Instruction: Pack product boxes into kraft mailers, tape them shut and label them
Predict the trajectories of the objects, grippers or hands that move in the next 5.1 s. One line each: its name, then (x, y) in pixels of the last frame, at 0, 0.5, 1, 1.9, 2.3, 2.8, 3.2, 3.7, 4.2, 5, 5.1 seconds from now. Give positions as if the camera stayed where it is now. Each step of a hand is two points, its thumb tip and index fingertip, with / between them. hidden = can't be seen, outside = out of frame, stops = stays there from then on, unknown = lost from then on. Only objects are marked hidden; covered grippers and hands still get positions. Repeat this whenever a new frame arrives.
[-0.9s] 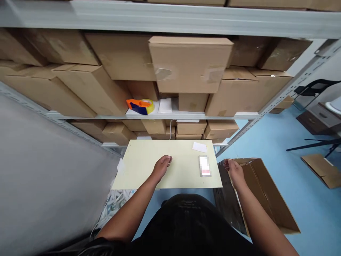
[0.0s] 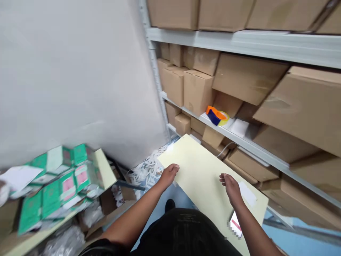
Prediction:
green and white product box: (31, 212) (31, 212) (31, 212) (26, 218) (18, 224) outside (25, 226) (156, 171) (195, 163) (198, 158) (198, 157)
left hand: (178, 166)/(180, 169) (121, 196)/(126, 194) outside/(30, 250) (45, 226)/(30, 226) (30, 233)/(18, 234) outside outside/(39, 226) (140, 172)/(152, 178) (176, 165)/(174, 168) (191, 158)/(194, 157) (194, 157)/(196, 156)
right hand: (224, 174)/(220, 175) (172, 168)/(173, 170) (94, 194)/(104, 192) (73, 187)/(80, 188) (64, 197)/(72, 198) outside/(8, 242) (25, 219)/(44, 204) (158, 168)/(159, 165) (192, 165)/(199, 165) (203, 164)/(204, 161) (204, 164)/(203, 161)

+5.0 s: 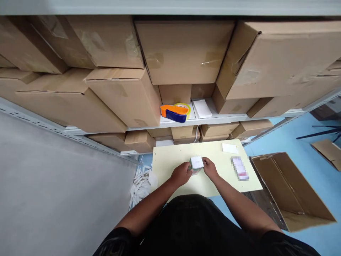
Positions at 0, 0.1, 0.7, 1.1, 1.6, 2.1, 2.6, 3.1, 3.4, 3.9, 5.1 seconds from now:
green and white product box: (196, 165) (196, 164) (200, 166) (197, 167) (196, 167) (197, 165) (196, 165) (198, 163) (197, 166) (194, 167) (190, 155)
pale blue bottle: hidden hidden hidden hidden hidden (198, 166) (196, 167) (198, 164) (196, 164) (186, 162) (197, 177)
left hand: (191, 171)/(191, 167) (192, 168)/(192, 165) (197, 172)/(197, 165) (190, 159)/(190, 153) (191, 168)/(191, 161) (192, 170)/(194, 168) (193, 171)/(195, 167) (201, 171)/(194, 162) (201, 172)/(195, 163) (179, 163)/(174, 157) (187, 184)/(196, 183)
right hand: (202, 163)/(199, 160) (203, 163)/(199, 160) (199, 175)/(197, 159) (199, 176)/(198, 160) (196, 174)/(198, 157) (197, 170)/(200, 157) (197, 169)/(198, 155) (201, 173)/(198, 160) (201, 174)/(198, 162) (199, 173)/(196, 159) (191, 191)/(194, 174)

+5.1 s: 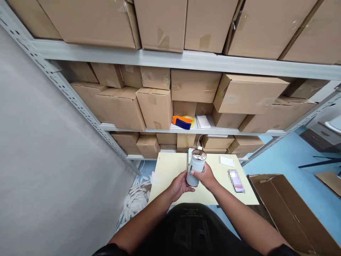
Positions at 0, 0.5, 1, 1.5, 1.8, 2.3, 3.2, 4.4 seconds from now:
pale blue bottle: (196, 169) (200, 163) (201, 161) (200, 158) (199, 160) (198, 160) (204, 166) (219, 167)
left hand: (187, 171)/(195, 174) (190, 169)/(200, 169) (193, 171)/(201, 168) (196, 169)/(197, 163) (189, 166)/(199, 167) (194, 171)/(195, 162) (198, 174)/(203, 167) (195, 157)/(192, 146)
right hand: (190, 171)/(193, 162) (205, 158)/(200, 153) (207, 154)/(205, 148) (203, 149)/(204, 145) (202, 149)/(199, 148) (197, 149)/(201, 148) (214, 154)/(209, 149) (221, 158)/(223, 156)

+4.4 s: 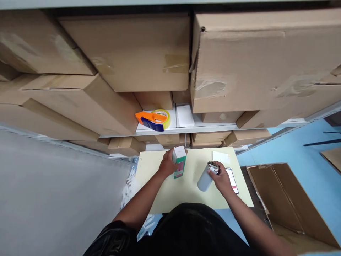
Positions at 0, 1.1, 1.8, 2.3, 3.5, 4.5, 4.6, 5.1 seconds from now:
green and white product box: (179, 161) (170, 179) (167, 177) (165, 179) (168, 170) (162, 171) stops
pale blue bottle: (207, 177) (181, 178) (180, 176) (166, 170) (169, 164) (161, 167) stops
left hand: (178, 164)/(174, 149) (170, 188)/(166, 177) (161, 189)/(167, 182) (162, 192)/(166, 181) (158, 175)/(158, 174) (162, 177)/(156, 166) stops
right hand: (208, 170)/(212, 163) (178, 173)/(184, 165) (181, 169)/(187, 160) (172, 167)/(180, 155) (165, 166)/(174, 153) (160, 171)/(162, 158) (160, 171)/(162, 159) (164, 173)/(164, 161)

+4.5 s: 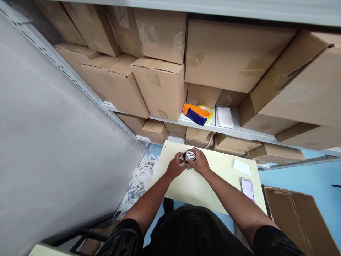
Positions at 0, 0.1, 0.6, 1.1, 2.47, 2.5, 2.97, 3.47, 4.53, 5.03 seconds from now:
green and white product box: (186, 160) (187, 160) (188, 160) (188, 160) (186, 158) (186, 158) (187, 157) (187, 157) (185, 160) (173, 147)
left hand: (187, 165)/(183, 154) (186, 165)/(183, 154) (187, 165)/(183, 154) (185, 164)/(182, 155) (185, 165)/(185, 150) (185, 165)/(185, 151) (187, 163)/(186, 149) (186, 164)/(186, 148) unknown
right hand: (188, 159)/(191, 149) (188, 159)/(191, 149) (190, 161)/(192, 151) (193, 162)/(192, 155) (189, 162)/(190, 151) (189, 163)/(190, 151) (189, 163)/(192, 149) (188, 162)/(190, 150) (188, 171)/(188, 161) (174, 158)/(175, 149)

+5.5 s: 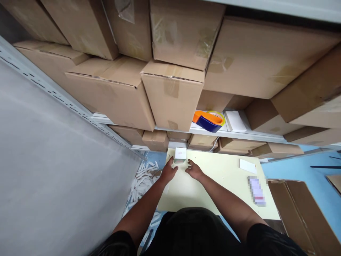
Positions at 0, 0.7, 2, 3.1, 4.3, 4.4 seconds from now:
orange and blue tape dispenser: (208, 121) (208, 121) (233, 187) (249, 192) hidden hidden
left hand: (177, 167)/(174, 156) (204, 191)/(204, 188) (198, 202)/(199, 199) unknown
right hand: (186, 171)/(187, 160) (225, 178)/(221, 173) (234, 196)/(234, 192) (227, 194)/(222, 190) unknown

